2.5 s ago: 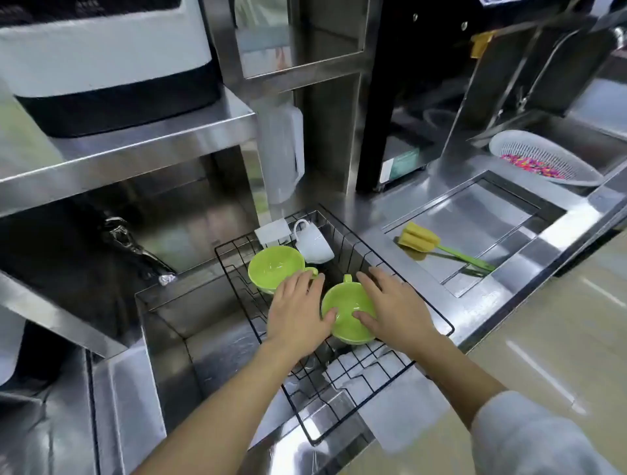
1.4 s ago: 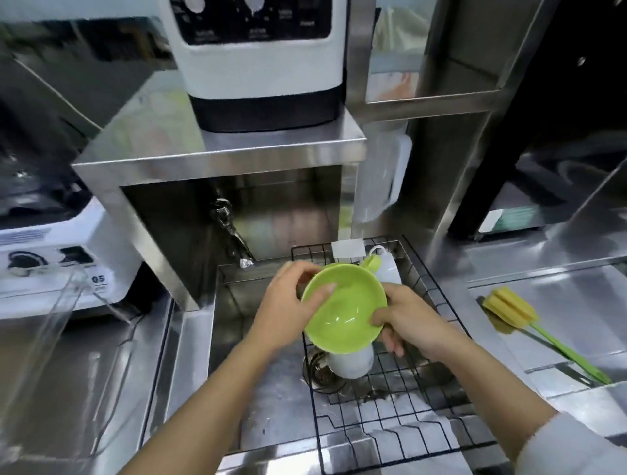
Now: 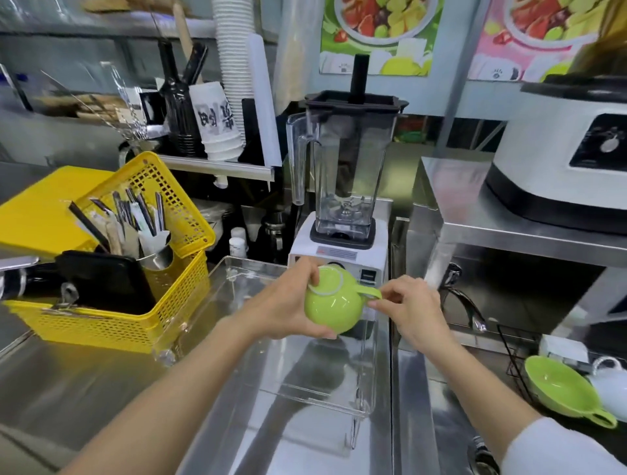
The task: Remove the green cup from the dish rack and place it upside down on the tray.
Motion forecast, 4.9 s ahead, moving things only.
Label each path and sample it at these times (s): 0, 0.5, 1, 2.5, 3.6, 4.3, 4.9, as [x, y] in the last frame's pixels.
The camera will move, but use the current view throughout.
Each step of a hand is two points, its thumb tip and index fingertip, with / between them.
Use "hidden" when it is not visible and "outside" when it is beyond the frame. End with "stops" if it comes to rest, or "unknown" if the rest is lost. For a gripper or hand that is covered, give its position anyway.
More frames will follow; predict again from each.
green cup: [335, 298] [327, 304] [317, 305] stops
green cup: [561, 386] [561, 386] [561, 386] [592, 371] [511, 306] [267, 269] [248, 287]
left hand: [338, 338]/[317, 284] [323, 336]/[316, 292] [450, 312]/[446, 263] [591, 326]/[541, 343] [515, 284]/[469, 281] [259, 235]/[253, 248] [259, 305]/[240, 257]
right hand: [366, 297]/[372, 298] [354, 305]/[361, 301] [425, 315]/[439, 277] outside [561, 332]/[559, 307] [291, 275]/[288, 256] [274, 287]/[271, 271]

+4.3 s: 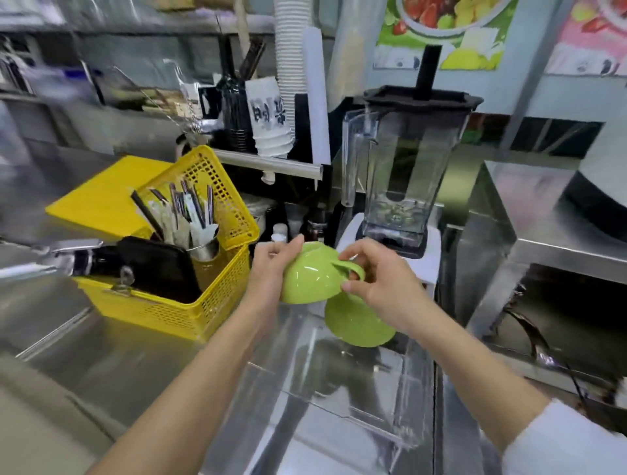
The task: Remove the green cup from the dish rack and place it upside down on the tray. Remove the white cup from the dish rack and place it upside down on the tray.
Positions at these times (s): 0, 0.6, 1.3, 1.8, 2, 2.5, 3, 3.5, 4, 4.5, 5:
green cup: [312, 273] [289, 287] [278, 285] stops
white cup with gold handle: outside outside outside outside outside outside outside outside [379, 333] [280, 336] [286, 336]
left hand: [308, 237]/[300, 250] [301, 308]/[284, 256] [355, 283]/[346, 233] outside/[619, 321] outside outside outside outside [366, 369]/[371, 298] [275, 372]/[291, 313] [282, 372]/[297, 311]
right hand: [339, 282]/[337, 262] [317, 290]/[314, 274] [346, 288]/[347, 249] [591, 361]/[606, 318] outside outside outside outside [362, 374]/[370, 306] [261, 369]/[282, 318] [272, 365]/[296, 317]

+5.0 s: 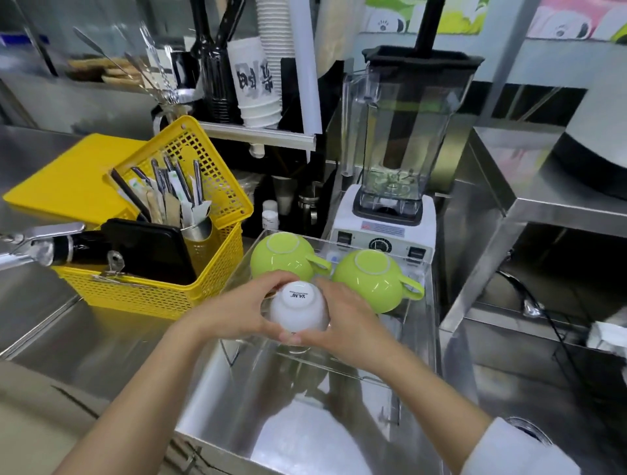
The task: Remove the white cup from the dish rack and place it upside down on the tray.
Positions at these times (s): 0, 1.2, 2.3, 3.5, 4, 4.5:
plain white cup: hidden outside outside [381, 318] [369, 336] [367, 335]
left hand: [297, 343]/[305, 283] outside outside [393, 358]/[384, 276] [381, 371]/[376, 294] [381, 369]/[372, 301]
right hand: [287, 337]/[305, 289] outside outside [402, 343]/[422, 337] [389, 355]/[413, 361] [394, 363]/[396, 339]

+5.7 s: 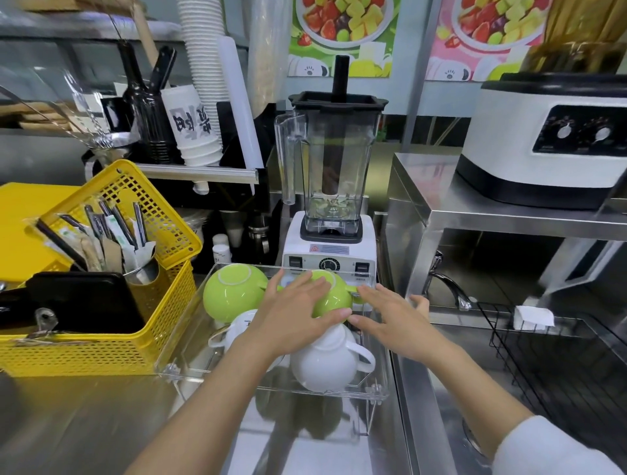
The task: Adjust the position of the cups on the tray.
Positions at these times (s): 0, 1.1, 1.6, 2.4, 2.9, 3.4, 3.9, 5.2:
white cup with gold handle: [241, 330] [241, 330] [241, 330] [235, 341] [227, 340] [239, 346] [227, 345] [223, 352]
plain white cup: [326, 358] [339, 352] [326, 364] stops
left hand: [349, 309]/[335, 279] [354, 362]/[341, 306] [313, 332]/[299, 283] [253, 345]/[229, 295] [254, 363]/[208, 314] [267, 396]/[237, 308] [241, 354]/[236, 303] [245, 307]/[236, 274]
right hand: [349, 312]/[355, 280] [367, 342]/[367, 344] [362, 335]/[362, 309] [285, 338]/[265, 336] [253, 357]/[234, 304] [234, 376]/[245, 317] [250, 348]/[255, 337] [279, 286]/[282, 293]

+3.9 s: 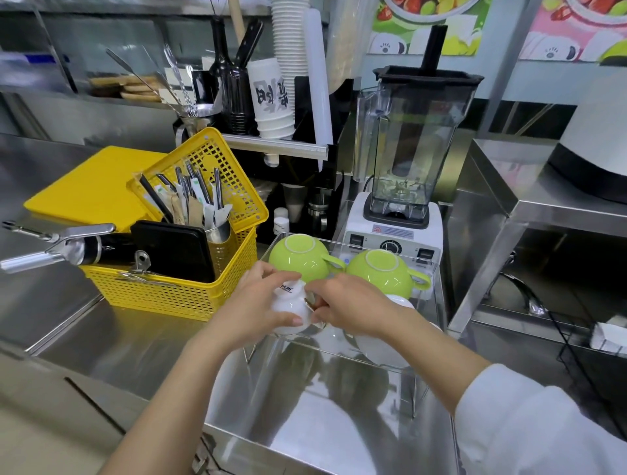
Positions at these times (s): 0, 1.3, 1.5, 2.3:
left hand: [304, 316]/[302, 269] [312, 274]/[302, 243] [312, 272]/[302, 242] [303, 273]/[298, 246]
right hand: [312, 312]/[318, 303] [341, 260]/[343, 267] [327, 254]/[329, 250] [317, 309]/[315, 311]

